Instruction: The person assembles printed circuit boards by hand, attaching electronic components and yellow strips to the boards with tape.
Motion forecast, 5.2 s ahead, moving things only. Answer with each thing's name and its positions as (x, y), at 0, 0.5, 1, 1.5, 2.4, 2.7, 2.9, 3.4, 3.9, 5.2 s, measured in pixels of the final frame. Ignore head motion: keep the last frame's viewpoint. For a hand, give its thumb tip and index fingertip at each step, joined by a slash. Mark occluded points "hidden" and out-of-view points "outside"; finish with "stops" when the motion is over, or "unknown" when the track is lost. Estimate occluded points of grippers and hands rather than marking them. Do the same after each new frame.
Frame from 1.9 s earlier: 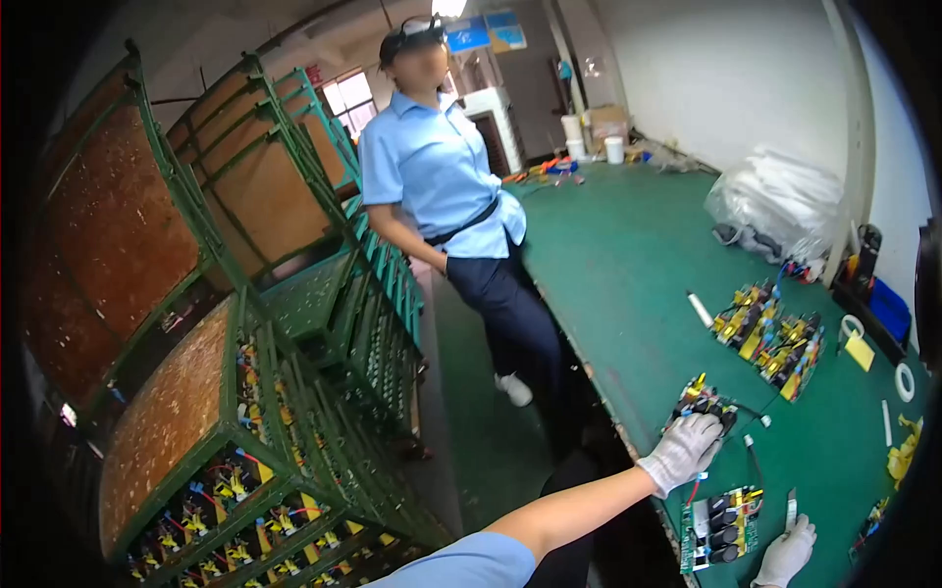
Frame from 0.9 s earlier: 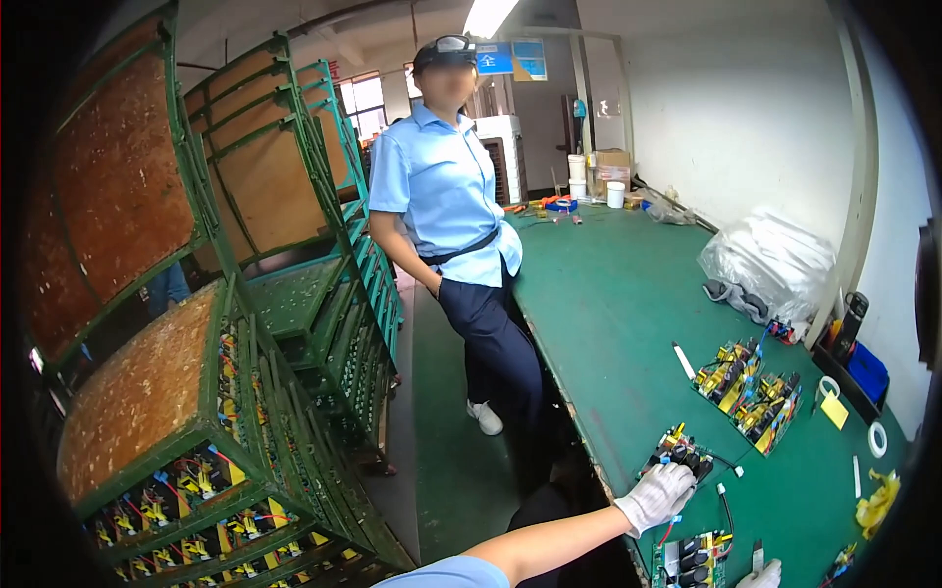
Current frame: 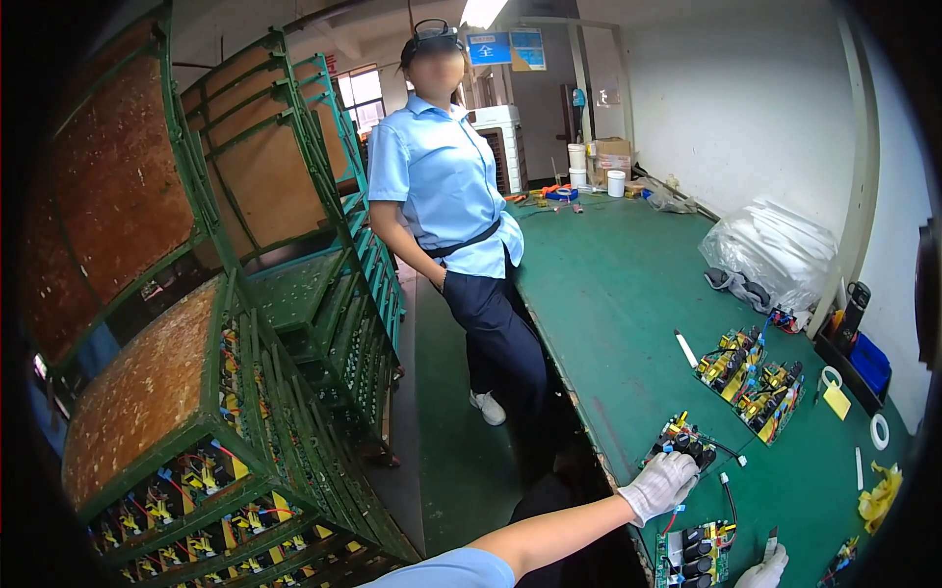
green circuit board with components and wires: (695, 554) (695, 554) (695, 554) (695, 554) (695, 554) (687, 570) (692, 569) (684, 587) (698, 563) (703, 565)
small metal blade: (771, 544) (769, 539) (769, 549) (744, 567) outside outside outside outside (708, 566) (721, 561)
left hand: (691, 481)/(693, 471) (689, 479)/(692, 468) (687, 488)/(692, 473) (681, 468)/(690, 456) (752, 519)/(760, 508) (736, 534)/(742, 521) (741, 532)/(745, 520) (740, 547)/(735, 542) (750, 511)/(753, 504) (744, 501)/(759, 473)
right hand: (769, 553)/(776, 544) (762, 545)/(775, 536) (762, 561)/(776, 544) (741, 577)/(750, 569) outside outside outside outside outside/(710, 568) (713, 580)/(713, 570)

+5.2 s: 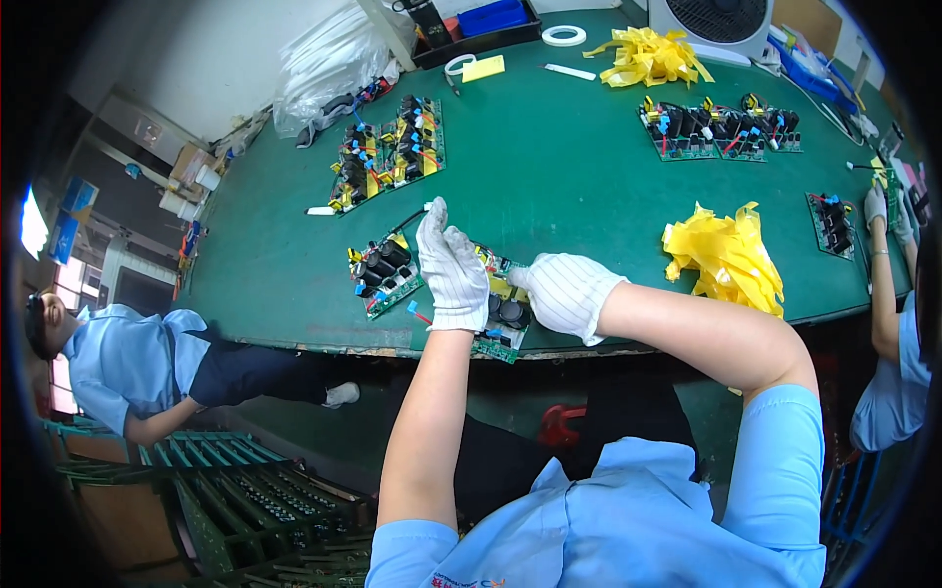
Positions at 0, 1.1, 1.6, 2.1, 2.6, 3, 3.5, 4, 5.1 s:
green circuit board with components and wires: (497, 304) (489, 307) (500, 306) (486, 281) (492, 297) (498, 282) (501, 292) (512, 290) (510, 286)
small metal blade: (515, 278) (774, 296) (628, 322) (587, 253) hidden hidden hidden hidden hidden
left hand: (456, 230)/(437, 203) (426, 236)/(420, 212) (526, 322)/(503, 290) (482, 245)/(486, 252) (455, 281)/(484, 272) (438, 261)/(487, 244) (449, 272)/(492, 259) (466, 270)/(499, 254) (469, 267)/(496, 250)
right hand: (531, 295)/(525, 287) (788, 301)/(777, 260) (639, 334)/(638, 299) (596, 262)/(599, 241) (621, 256)/(620, 235) (589, 241)/(589, 223) (581, 241)/(576, 225) (593, 242)/(590, 226) (590, 232)/(588, 211)

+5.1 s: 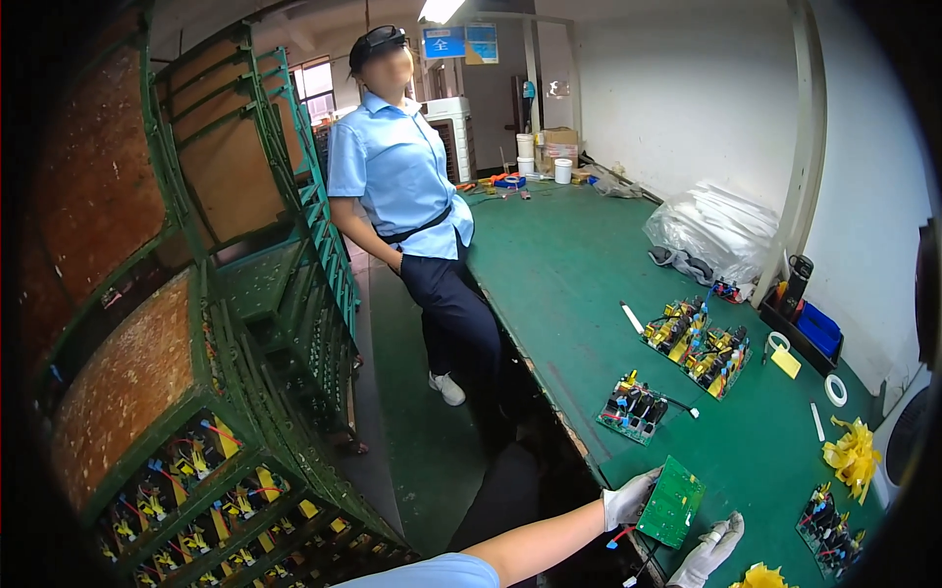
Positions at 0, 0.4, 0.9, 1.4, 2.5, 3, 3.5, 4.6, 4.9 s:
green circuit board with components and wires: (671, 503) (671, 503) (672, 502) (671, 505) (659, 512) (648, 511) (640, 506) stops
left hand: (665, 467)/(683, 475) (668, 461)/(688, 481) (666, 459)/(686, 478) (670, 463)/(688, 482) (664, 480)/(682, 490) (663, 470)/(684, 485) (656, 456)/(678, 470) (643, 461)/(667, 474) (644, 460)/(672, 472)

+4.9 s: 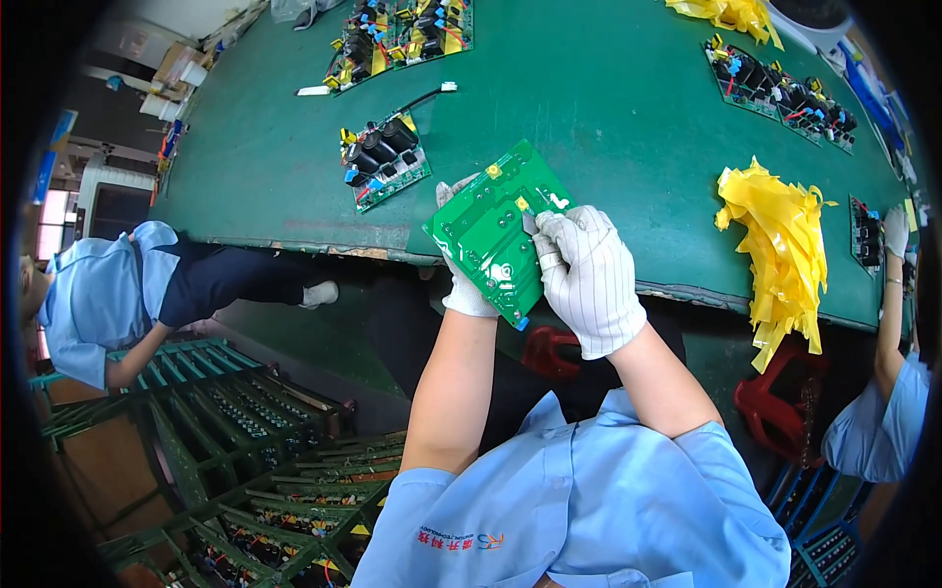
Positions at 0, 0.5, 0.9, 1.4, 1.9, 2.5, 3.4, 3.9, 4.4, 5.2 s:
green circuit board with components and wires: (499, 232) (498, 233) (498, 234) (495, 235) (495, 240) (498, 243) (498, 237) (485, 227) (504, 229) (831, 89)
small metal blade: (530, 223) (532, 224) (527, 213) (520, 199) (513, 185) (517, 188) hidden hidden hidden hidden
left hand: (445, 192)/(490, 170) (448, 195)/(486, 185) (446, 193)/(483, 183) (447, 191)/(489, 177) (448, 188)/(491, 176) (450, 188)/(499, 178) (444, 189)/(501, 171) (431, 185)/(491, 170) (423, 209)/(473, 176) unknown
right hand: (545, 236)/(546, 224) (550, 237)/(540, 201) (555, 233)/(533, 196) (533, 199)/(514, 169) (528, 190)/(520, 164) (535, 192)/(526, 162) (534, 198)/(511, 166) (619, 207)/(599, 180) (719, 251)/(718, 229) (660, 263)/(665, 234)

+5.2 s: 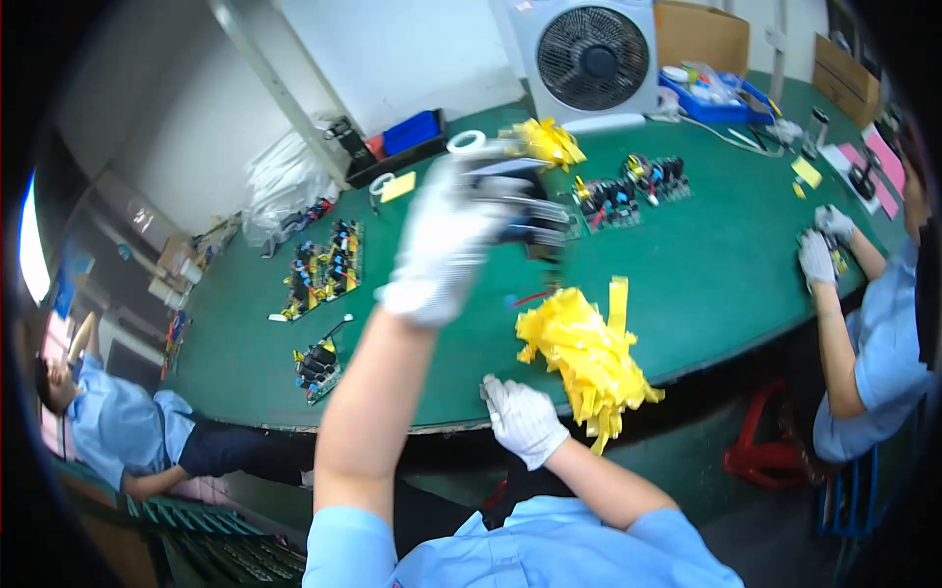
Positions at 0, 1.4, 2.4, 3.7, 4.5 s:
green circuit board with components and wires: (318, 367) (315, 359) (388, 383) (403, 387) (411, 385)
green circuit board with components and wires: (527, 210) (544, 221) stops
left hand: (518, 196)/(511, 146) (346, 339)/(334, 349) (470, 366)/(455, 342) (427, 338)/(425, 347) (425, 340)/(420, 348)
right hand: (494, 402)/(491, 380) (512, 397)/(514, 384) (505, 388)/(508, 367) (501, 381)/(504, 357) (457, 400)/(456, 394)

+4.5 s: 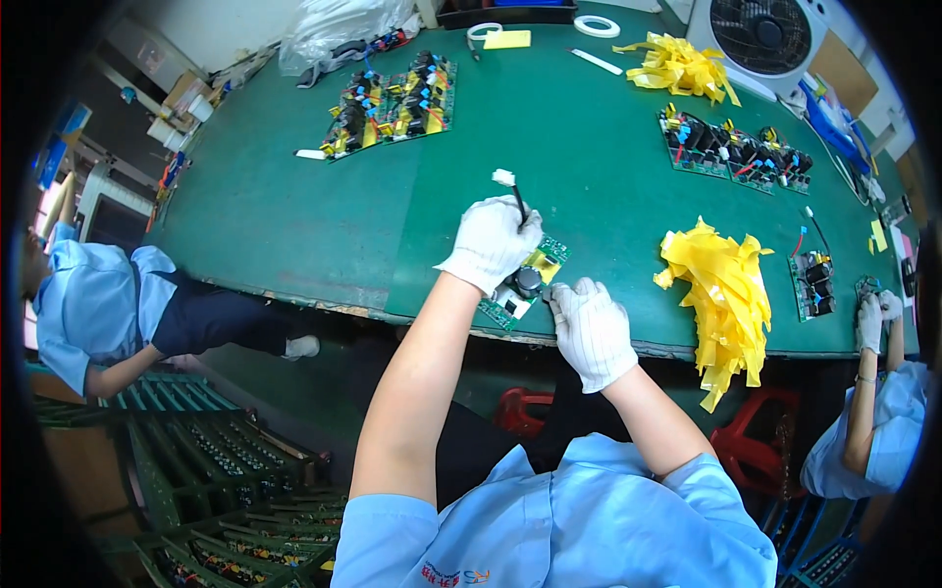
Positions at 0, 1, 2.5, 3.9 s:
small metal blade: (548, 295) hidden (553, 287) (548, 274)
left hand: (535, 220)/(520, 228) (550, 205)/(531, 218) (534, 214)/(519, 225) (535, 214)/(518, 226)
right hand: (561, 306)/(560, 298) (566, 287)/(570, 275) (565, 299)/(565, 292) (567, 292)/(558, 267)

